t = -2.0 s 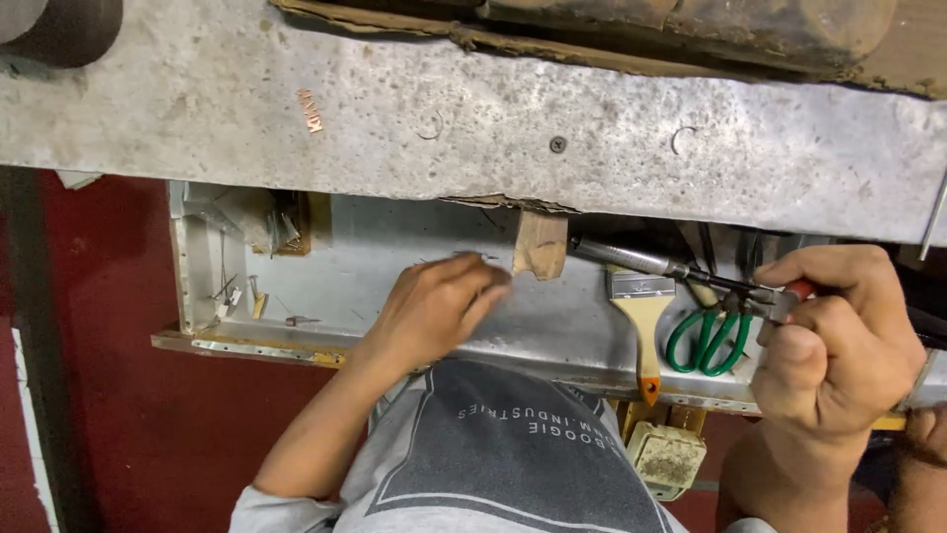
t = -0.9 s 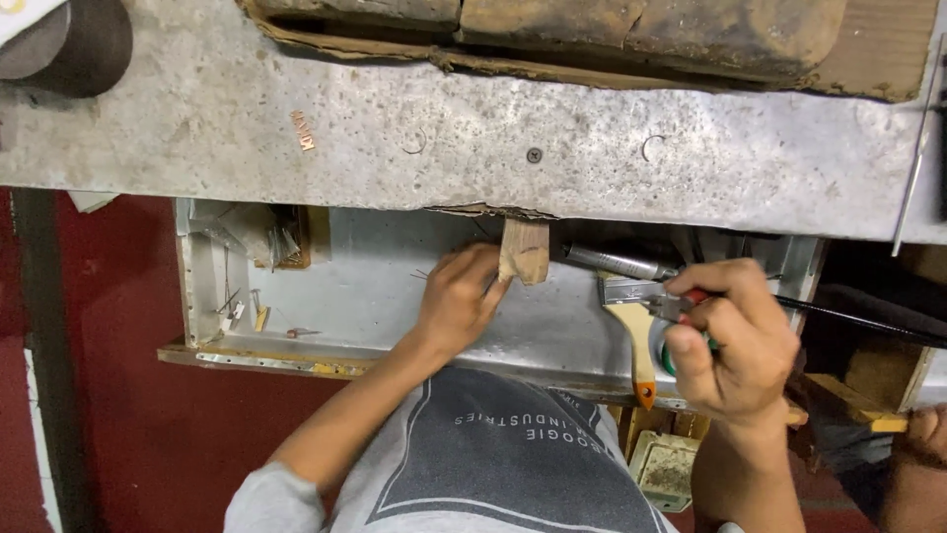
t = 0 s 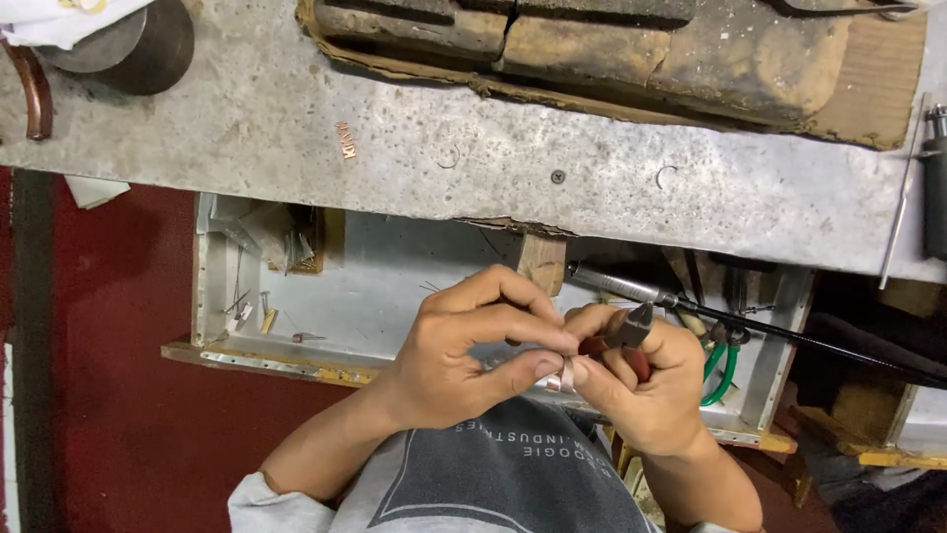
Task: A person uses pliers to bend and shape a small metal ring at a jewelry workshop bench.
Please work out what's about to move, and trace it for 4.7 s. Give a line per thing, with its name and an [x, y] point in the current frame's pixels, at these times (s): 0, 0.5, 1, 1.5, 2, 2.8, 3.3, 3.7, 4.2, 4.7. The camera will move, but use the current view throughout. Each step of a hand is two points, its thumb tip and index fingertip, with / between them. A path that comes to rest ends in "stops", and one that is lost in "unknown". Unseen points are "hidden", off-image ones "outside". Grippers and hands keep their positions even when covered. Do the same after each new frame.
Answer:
red-handled round-nose pliers: [633, 338] [682, 324] [648, 310] [640, 307] [641, 321] [643, 323] [646, 322] [643, 331] [633, 352] [646, 343]
small open copper ring band: [564, 375] [554, 369] [562, 341] [559, 336] [565, 354] [565, 361] [565, 355] [564, 351] [562, 345] [559, 328]
left hand: [556, 363]/[569, 334] [545, 356]/[556, 339] [555, 328]/[565, 310] [550, 324]/[563, 302] [554, 331]/[562, 321] [558, 335]/[570, 326] [558, 325]/[572, 319] [556, 323]/[570, 317] [553, 321]/[565, 312] [559, 354]/[554, 334]
right hand: [568, 367]/[612, 384] [597, 323]/[654, 369] [574, 327]/[629, 361] [571, 323]/[624, 355] [566, 332]/[627, 367] [569, 341]/[634, 371] [576, 334]/[635, 370] [577, 338]/[636, 378] [554, 370]/[618, 394] [585, 335]/[613, 362]

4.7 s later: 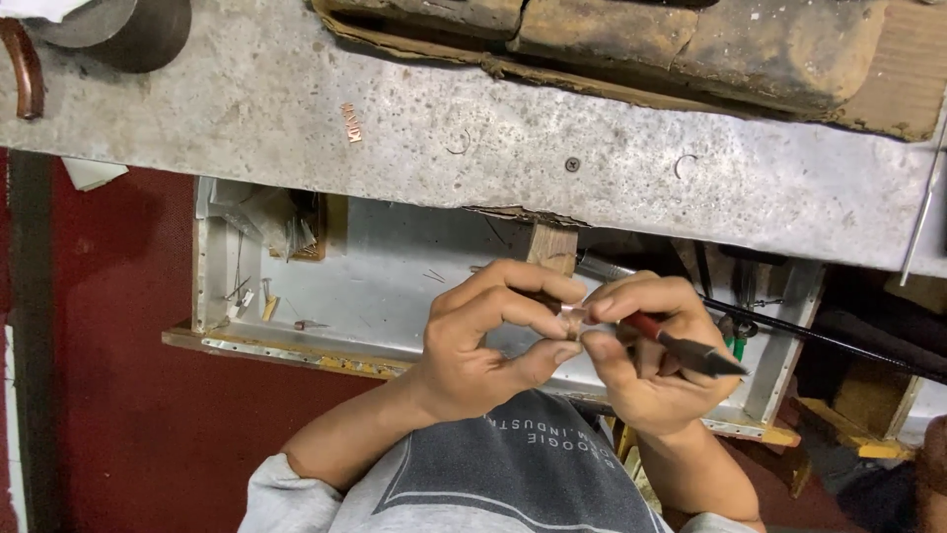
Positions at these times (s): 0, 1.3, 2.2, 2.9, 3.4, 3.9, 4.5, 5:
red-handled round-nose pliers: [661, 338] [666, 324] [643, 334] [641, 345] [657, 327] [645, 352] [658, 360] [653, 374]
small open copper ring band: [571, 321] [575, 333] [565, 346] [565, 356] [565, 358] [570, 363] [587, 327] [578, 326]
left hand: [572, 349]/[567, 328] [575, 353]/[558, 334] [555, 334]/[543, 286] [554, 342]/[527, 305] [553, 349]/[524, 305] [562, 351]/[536, 312] [565, 340]/[572, 323] [565, 357]/[561, 316]
right hand: [598, 328]/[626, 356] [599, 338]/[637, 361] [584, 340]/[626, 366] [587, 352]/[626, 370] [586, 334]/[641, 368] [588, 362]/[636, 380] [585, 348]/[645, 384] [581, 355]/[657, 385]

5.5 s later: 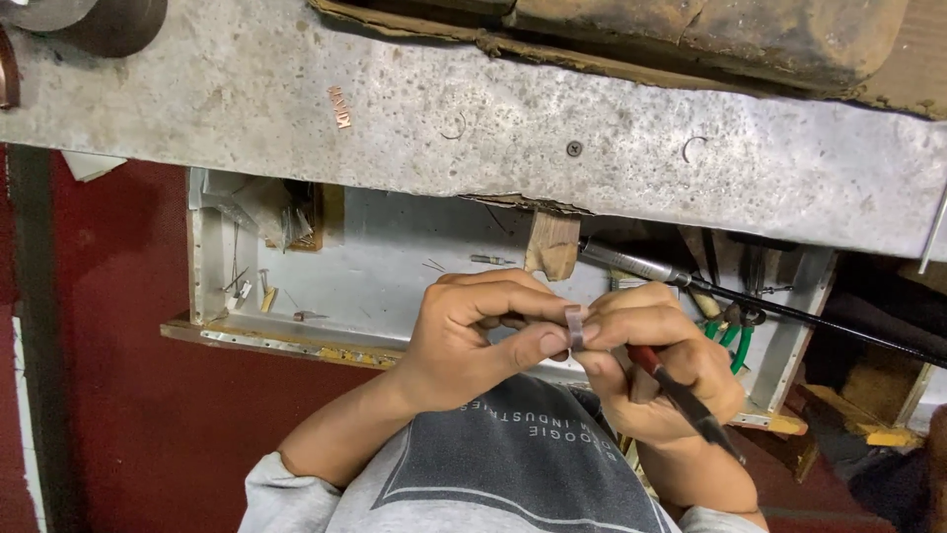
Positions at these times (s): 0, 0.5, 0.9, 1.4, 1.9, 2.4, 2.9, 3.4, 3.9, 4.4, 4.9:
red-handled round-nose pliers: [661, 378] [659, 401] [664, 367] [642, 325] [651, 351] [660, 315] [640, 308] [636, 315] [632, 315] [625, 321] [622, 317]
small open copper ring band: [574, 329] [587, 338] [544, 324] [555, 329] [565, 324] [556, 303] [560, 292] [562, 287] [558, 284] stops
left hand: [564, 339]/[573, 311] [579, 384]/[573, 347] [535, 313]/[555, 294] [554, 311]/[571, 300] [558, 316]/[572, 299] [545, 332]/[547, 311] [557, 320]/[552, 305] [560, 314]/[562, 291] [559, 315]/[559, 295] [556, 314]/[549, 301] [555, 314]/[552, 298]
right hand: [587, 354]/[651, 380] [588, 366]/[643, 388] [597, 341]/[619, 342] [576, 323]/[620, 350] [570, 358]/[631, 355] [633, 335]/[665, 339] [615, 328]/[649, 325] [609, 325]/[662, 328] [596, 329]/[663, 332] [590, 328]/[655, 340] [591, 329]/[653, 337]

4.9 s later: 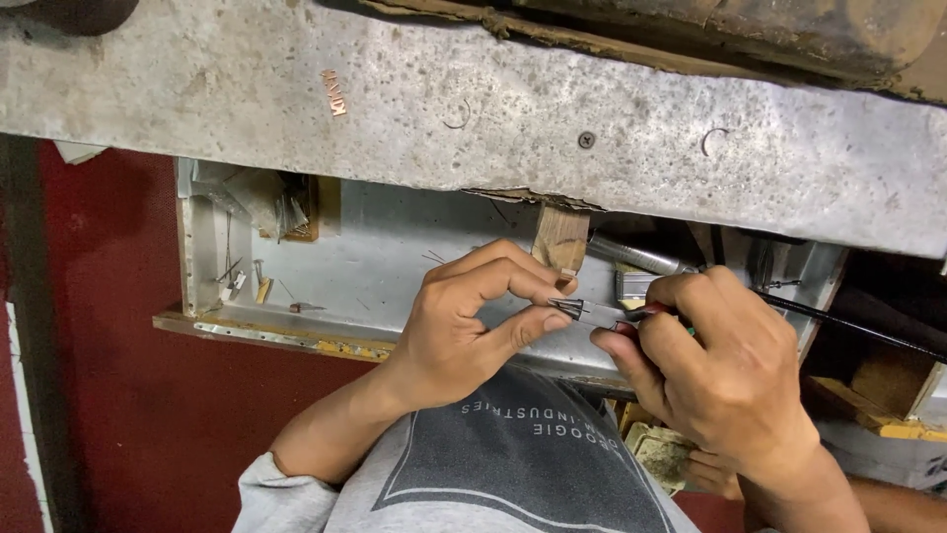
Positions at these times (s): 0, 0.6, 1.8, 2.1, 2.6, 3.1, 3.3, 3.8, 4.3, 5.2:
red-handled round-nose pliers: [633, 320] [672, 322] [661, 339] [664, 338] [666, 344] [679, 366] [667, 369] [670, 366] [639, 349] [624, 349]
small open copper ring band: [564, 286] [559, 293] [552, 351] [559, 358] [567, 377] [585, 349] [591, 340] [570, 373] [555, 349] [563, 324]
left hand: [565, 319]/[561, 302] [549, 327]/[552, 307] [548, 336]/[531, 246] [554, 342]/[537, 259] [559, 369]/[560, 324] [561, 379]/[587, 352] [568, 377]/[581, 337] [556, 365]/[559, 338] [537, 338]/[548, 324] [558, 332]/[563, 314]
right hand: [601, 332]/[665, 341] [644, 343]/[685, 346] [635, 361]/[685, 356] [638, 365]/[684, 351] [645, 376]/[686, 363] [608, 389]/[678, 401] [590, 348]/[666, 396] [594, 381]/[657, 378] [574, 351]/[632, 380] [568, 324]/[620, 370]

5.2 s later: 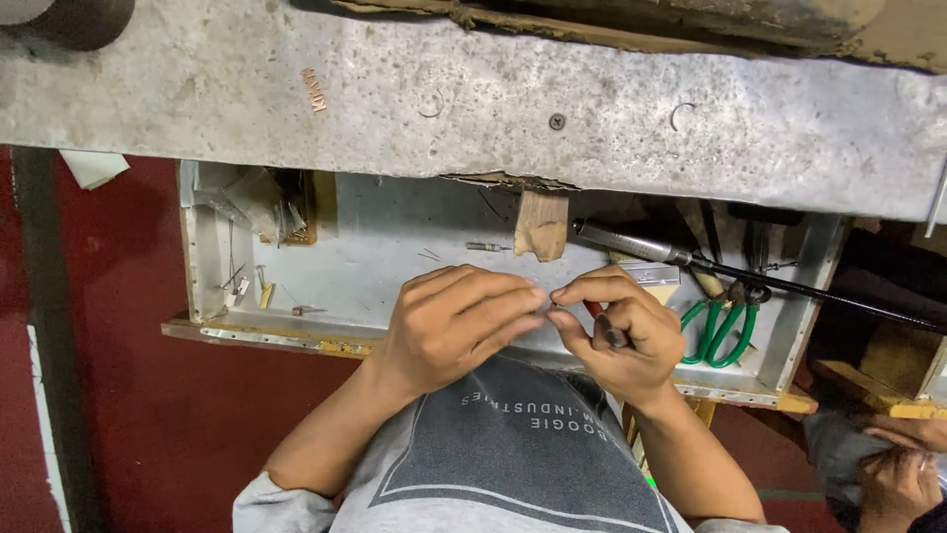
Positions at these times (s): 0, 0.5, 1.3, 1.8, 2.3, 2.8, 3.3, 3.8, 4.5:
red-handled round-nose pliers: [607, 329] [616, 334] [610, 318] [612, 322] [616, 322] [602, 312] [609, 330] [629, 378] [637, 373]
small open copper ring band: [545, 306] [542, 329] [531, 311] [544, 314] [545, 308] [547, 306] [536, 335] [554, 342] [557, 329]
left hand: [539, 313]/[542, 294] [524, 322]/[527, 306] [511, 302]/[518, 293] [505, 300]/[496, 280] [516, 311]/[511, 293] [535, 325]/[535, 305] [527, 342]/[531, 345] [534, 364]/[539, 341] [539, 361]/[541, 329]
right hand: [551, 307]/[604, 350] [553, 325]/[611, 363] [550, 315]/[606, 350] [556, 309]/[607, 349] [559, 311]/[607, 351] [529, 317]/[557, 316] [535, 348]/[608, 371] [560, 369]/[635, 387] [566, 358]/[630, 376]

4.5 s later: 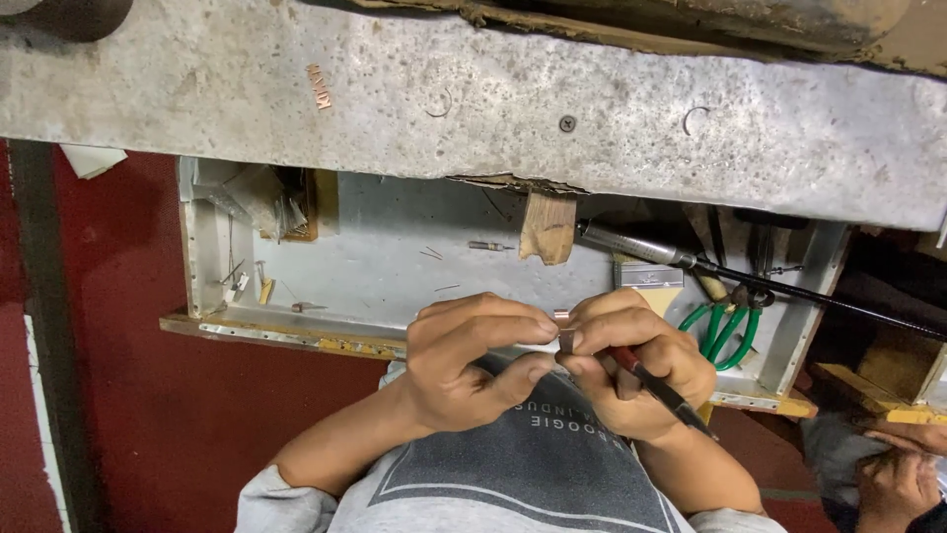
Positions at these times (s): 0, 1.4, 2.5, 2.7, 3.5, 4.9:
red-handled round-nose pliers: [645, 378] [613, 335] [627, 311] [666, 298] [855, 126] [867, 114]
small open copper ring band: [565, 332] [547, 319] [524, 306] [524, 302] [524, 311] [555, 330]
left hand: [548, 365]/[549, 333] [544, 350]/[548, 328] [528, 346]/[525, 314] [530, 347]/[525, 307] [533, 347]/[524, 320] [554, 355]/[529, 262]
right hand: [573, 362]/[638, 381] [586, 359]/[659, 354] [605, 343]/[664, 325] [646, 323]/[698, 319] [832, 140]/[874, 123] [563, 335]/[551, 344]

